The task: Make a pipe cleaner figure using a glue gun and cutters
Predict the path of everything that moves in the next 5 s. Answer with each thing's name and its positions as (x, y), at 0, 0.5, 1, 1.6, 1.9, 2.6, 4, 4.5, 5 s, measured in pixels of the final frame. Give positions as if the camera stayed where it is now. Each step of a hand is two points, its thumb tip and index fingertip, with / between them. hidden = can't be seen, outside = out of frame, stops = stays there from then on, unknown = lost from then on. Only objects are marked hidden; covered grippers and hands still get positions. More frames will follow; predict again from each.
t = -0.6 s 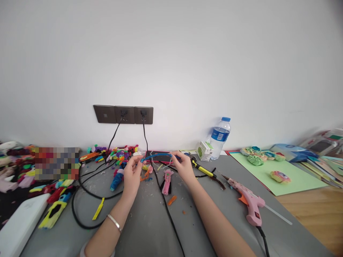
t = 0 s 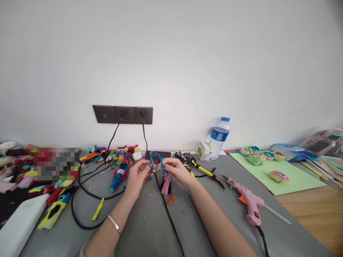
blue pipe cleaner: (155, 153) (158, 161) (158, 164) (161, 168) (161, 168) (161, 169) (165, 174) (153, 160) (152, 160)
left hand: (152, 164)/(151, 164) (157, 167)/(155, 168) (160, 171)/(157, 173) (163, 175)/(159, 179) (163, 174)/(161, 176) (165, 177)/(166, 181) (168, 183)/(168, 187) (157, 168)/(157, 170) (157, 168)/(156, 170)
right hand: (162, 165)/(161, 168) (160, 167)/(161, 168) (160, 168)/(160, 168) (161, 168)/(160, 169) (162, 167)/(162, 167) (161, 167)/(161, 166) (165, 164)/(162, 164) (178, 162)/(180, 154) (183, 165)/(188, 155)

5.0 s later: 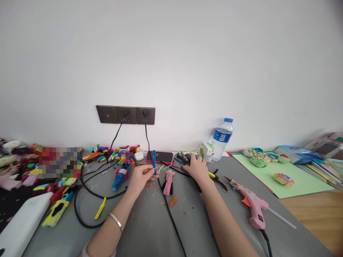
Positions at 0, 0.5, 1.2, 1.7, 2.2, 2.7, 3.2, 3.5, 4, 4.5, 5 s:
blue pipe cleaner: (154, 160) (154, 160) (152, 159) (150, 155) (152, 157) (154, 157) (158, 160) (164, 167) (166, 169) (166, 160) (172, 154)
yellow and black cutters: (193, 164) (192, 160) (182, 155) (182, 165) (173, 175) (172, 175) (188, 159) (187, 167) (194, 169) stops
left hand: (159, 168)/(158, 171) (159, 167)/(157, 170) (156, 166)/(155, 169) (149, 164)/(150, 163) (149, 165)/(151, 164) (147, 165)/(151, 164) (153, 168)/(155, 166) (156, 172)/(158, 174) (158, 175)/(161, 176) (164, 180)/(166, 183) (172, 206)/(172, 203)
right hand: (185, 166)/(190, 156) (187, 150)/(185, 143) (178, 151)/(177, 154) (183, 150)/(169, 160) (168, 164)/(162, 174) (164, 169)/(162, 174) (181, 159)/(185, 156) (181, 164)/(186, 160) (163, 170)/(162, 173) (171, 158)/(170, 159) (174, 154)/(172, 154)

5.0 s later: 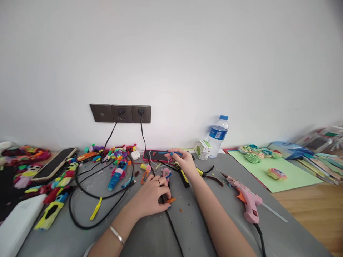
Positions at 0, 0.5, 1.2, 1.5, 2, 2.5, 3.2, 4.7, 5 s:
blue pipe cleaner: (168, 153) (172, 153) (162, 166) (161, 166) (162, 167) (161, 169) (162, 174) (156, 168) (156, 168)
short blue pipe cleaner piece: (167, 178) (160, 183) stops
small orange pipe cleaner piece: (171, 201) (163, 175) hidden hidden hidden hidden hidden (171, 197) (171, 197)
left hand: (169, 204)/(168, 201) (158, 175)/(161, 174) (153, 169)/(153, 166) (154, 169)/(155, 166) (153, 167)/(153, 166) (153, 167)/(153, 167) (157, 170)/(156, 171) (156, 167)/(155, 169) (156, 167)/(155, 170)
right hand: (171, 152)/(168, 152) (173, 150)/(173, 153) (162, 164)/(165, 165) (162, 165)/(165, 167) (162, 169)/(162, 167) (162, 169)/(162, 169) (164, 175)/(164, 176) (159, 170)/(159, 169) (160, 168)/(162, 168)

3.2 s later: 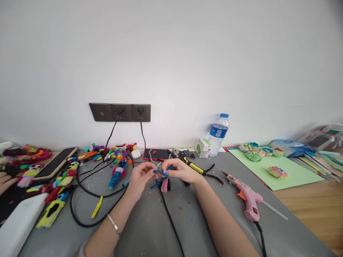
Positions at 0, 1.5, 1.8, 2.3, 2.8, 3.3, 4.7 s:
blue pipe cleaner: (162, 173) (156, 167) (157, 167) (161, 173) (160, 169) (159, 168) (152, 166)
left hand: (157, 168)/(156, 169) (156, 165)/(155, 167) (156, 166)/(155, 169) (162, 176)/(158, 181) (158, 174)/(157, 172) (155, 171)/(157, 171) (152, 164)/(151, 163)
right hand: (164, 174)/(164, 174) (159, 169)/(159, 167) (160, 166)/(162, 167) (162, 171)/(164, 170) (163, 166)/(168, 165) (162, 167)/(167, 166) (154, 168)/(157, 169)

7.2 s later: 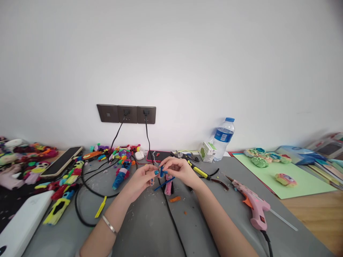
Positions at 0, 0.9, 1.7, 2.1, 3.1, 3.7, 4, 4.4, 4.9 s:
pink glue gun: (255, 202) (255, 202) (255, 202) (255, 202) (255, 202) (255, 202) (255, 202) (254, 200) (251, 173)
right hand: (165, 171)/(163, 171) (162, 164)/(160, 161) (162, 167)/(160, 168) (164, 164)/(163, 165) (163, 164)/(164, 165) (184, 195)/(173, 177) (212, 208)/(203, 197) (250, 210)/(260, 230) (226, 184)/(231, 191)

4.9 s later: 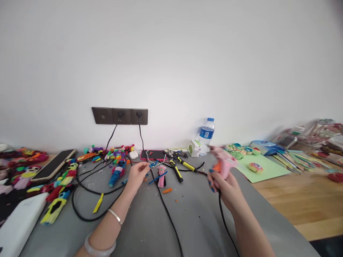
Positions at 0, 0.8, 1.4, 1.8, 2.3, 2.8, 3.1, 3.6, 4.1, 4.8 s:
blue pipe cleaner: (153, 164) (147, 159) (148, 160) (148, 160) (148, 160) (148, 159) (148, 160) (149, 159) (150, 160) (154, 162)
pink glue gun: (223, 160) (172, 160) (171, 161) (171, 161) (171, 161) (171, 161) (170, 162) (175, 158) (194, 148) (235, 187)
left hand: (151, 166)/(151, 167) (145, 161)/(145, 161) (145, 161)/(146, 161) (146, 161)/(147, 162) (146, 161)/(146, 162) (145, 161)/(146, 161) (145, 162)/(146, 162) (146, 162)/(147, 162) (147, 162)/(148, 162) (150, 164)/(151, 163)
right hand: (208, 172)/(211, 177) (171, 169)/(174, 175) (170, 172)/(175, 177) (170, 172)/(175, 177) (171, 173)/(176, 178) (170, 173)/(175, 178) (169, 174)/(176, 179) (172, 168)/(173, 174) (193, 152)/(191, 163) (231, 187)/(236, 204)

